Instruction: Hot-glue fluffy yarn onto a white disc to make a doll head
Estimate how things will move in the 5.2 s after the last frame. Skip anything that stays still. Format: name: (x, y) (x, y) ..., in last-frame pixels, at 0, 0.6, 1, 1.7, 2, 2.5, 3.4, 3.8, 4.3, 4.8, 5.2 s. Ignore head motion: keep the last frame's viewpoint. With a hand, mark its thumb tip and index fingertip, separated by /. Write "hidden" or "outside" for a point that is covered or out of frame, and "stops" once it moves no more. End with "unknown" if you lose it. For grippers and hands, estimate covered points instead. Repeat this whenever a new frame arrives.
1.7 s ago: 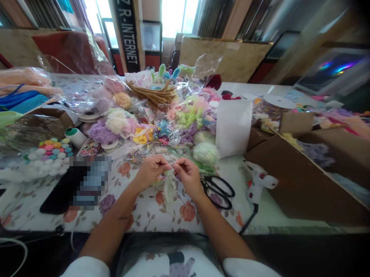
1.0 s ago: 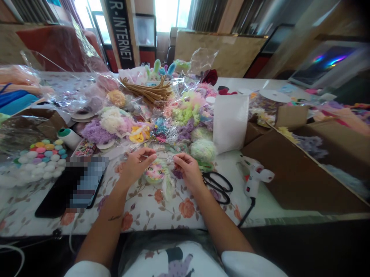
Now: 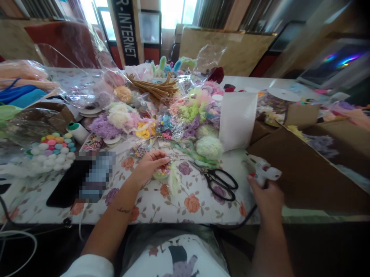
white hot glue gun: (262, 171) (250, 172) (195, 164) (195, 169) stops
small silver ornament: (169, 158) (164, 153) (162, 150) (166, 152) stops
left hand: (171, 158)/(168, 159) (165, 153)/(162, 151) (161, 150)/(159, 148) (166, 153)/(163, 151) stops
right hand: (247, 177)/(257, 181) (234, 176)/(230, 172) (185, 172)/(178, 172) (184, 175)/(178, 179) (185, 175)/(179, 180) (184, 174)/(180, 182) (183, 176)/(181, 183) stops

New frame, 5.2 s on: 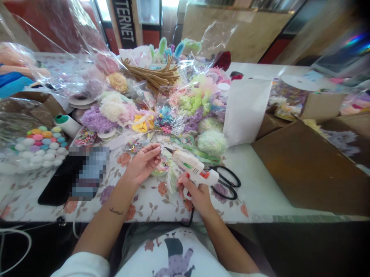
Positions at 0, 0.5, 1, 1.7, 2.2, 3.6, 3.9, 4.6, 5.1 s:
white hot glue gun: (194, 169) (193, 169) (193, 170) (192, 170) (191, 170) (190, 171) (188, 172) (278, 178) (276, 172)
small silver ornament: (162, 148) (161, 148) (160, 147) (159, 147) (159, 147) (157, 147) (156, 146) (151, 142) (153, 142)
left hand: (163, 149)/(160, 147) (161, 149)/(159, 145) (161, 148)/(158, 145) (159, 147)/(157, 145) (158, 147)/(156, 144) (156, 145)/(154, 144) (155, 144)/(153, 142) (149, 143)/(147, 142) (152, 144)/(151, 140)
right hand: (181, 175)/(179, 184) (180, 175)/(179, 185) (179, 175)/(178, 187) (177, 176)/(179, 187) (178, 177)/(178, 187) (177, 177)/(176, 185) (177, 180)/(174, 183) (260, 176)/(259, 183) (264, 176)/(266, 180)

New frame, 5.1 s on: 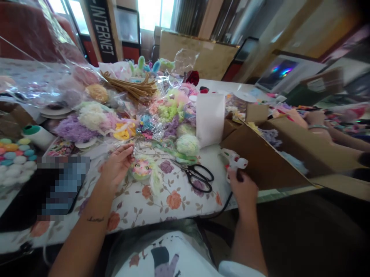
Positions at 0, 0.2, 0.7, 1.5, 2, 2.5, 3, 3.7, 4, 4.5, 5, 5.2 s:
doll head with pale green yarn hair: (142, 168) (142, 168) (142, 168) (142, 168) (142, 168) (144, 169) (146, 170) (150, 163) (152, 164) (152, 163) (151, 166) (150, 166)
small silver ornament: (135, 147) (138, 149) (149, 158) (151, 158) (158, 152) (159, 150) (158, 152) (168, 141) (170, 141) (164, 148) (158, 156) (156, 155)
left hand: (134, 148)/(133, 145) (137, 150)/(136, 146) (148, 159)/(145, 156) (149, 157)/(145, 160) (140, 150)/(138, 150) (145, 164)/(141, 151) (146, 169)/(142, 156) (149, 167)/(148, 151) (151, 169)/(150, 162) (148, 168)/(153, 163) (137, 171)/(150, 164) (137, 171)/(150, 164)
right hand: (228, 168)/(231, 171) (251, 172)/(247, 177) (154, 160)/(155, 162) (153, 157)/(157, 161) (160, 151)/(162, 155) (161, 150)/(162, 152) (160, 152)/(162, 154) (170, 142)/(172, 145) (173, 142)/(173, 145) (169, 147)/(169, 151) (163, 154)/(162, 157) (162, 154)/(161, 158)

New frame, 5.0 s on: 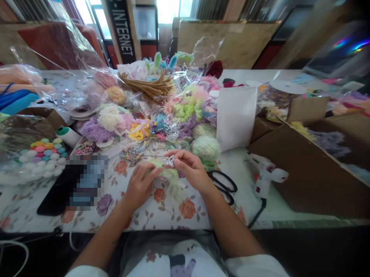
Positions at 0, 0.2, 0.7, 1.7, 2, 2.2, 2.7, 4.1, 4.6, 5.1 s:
left hand: (149, 174)/(162, 169) (149, 174)/(162, 168) (151, 175)/(163, 169) (155, 174)/(162, 168) (156, 174)/(162, 169) (155, 173)/(161, 169) (155, 173)/(162, 169) (157, 171)/(159, 159) (158, 169)/(159, 159) (157, 167)/(159, 158)
right hand: (175, 160)/(174, 163) (174, 160)/(173, 163) (173, 161)/(173, 165) (168, 160)/(170, 164) (168, 160)/(169, 163) (167, 161)/(169, 164) (167, 161)/(169, 165) (167, 163)/(168, 168) (165, 165)/(169, 164) (161, 171)/(162, 162)

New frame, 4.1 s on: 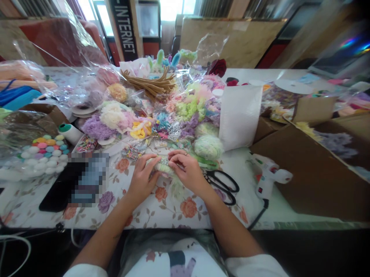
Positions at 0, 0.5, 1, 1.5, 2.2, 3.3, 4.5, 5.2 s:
doll head with pale green yarn hair: (164, 168) (163, 167) (166, 163) (166, 163) (166, 165) (171, 159) stops
left hand: (159, 169)/(161, 157) (160, 167)/(161, 158) (159, 166)/(161, 157) (158, 155)/(161, 151) (172, 155)/(168, 155) (173, 146)/(166, 150) (170, 147)/(166, 151) (172, 145)/(168, 147)
right hand: (170, 162)/(170, 166) (168, 163)/(171, 163) (163, 170)/(164, 160) (163, 169)/(164, 156) (164, 172)/(166, 162) (168, 163)/(172, 158) stops

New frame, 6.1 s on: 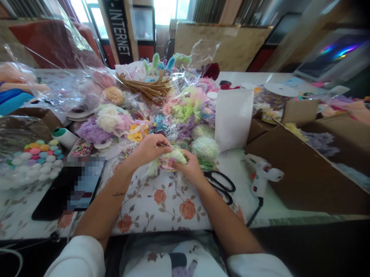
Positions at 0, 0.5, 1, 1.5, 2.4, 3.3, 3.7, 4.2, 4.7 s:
left hand: (173, 148)/(169, 149) (172, 152)/(171, 143) (172, 153)/(171, 142) (171, 151)/(165, 152) (170, 146)/(166, 149) (174, 152)/(169, 154) (170, 137)/(169, 141) (173, 148)/(168, 149) (165, 133)/(162, 137)

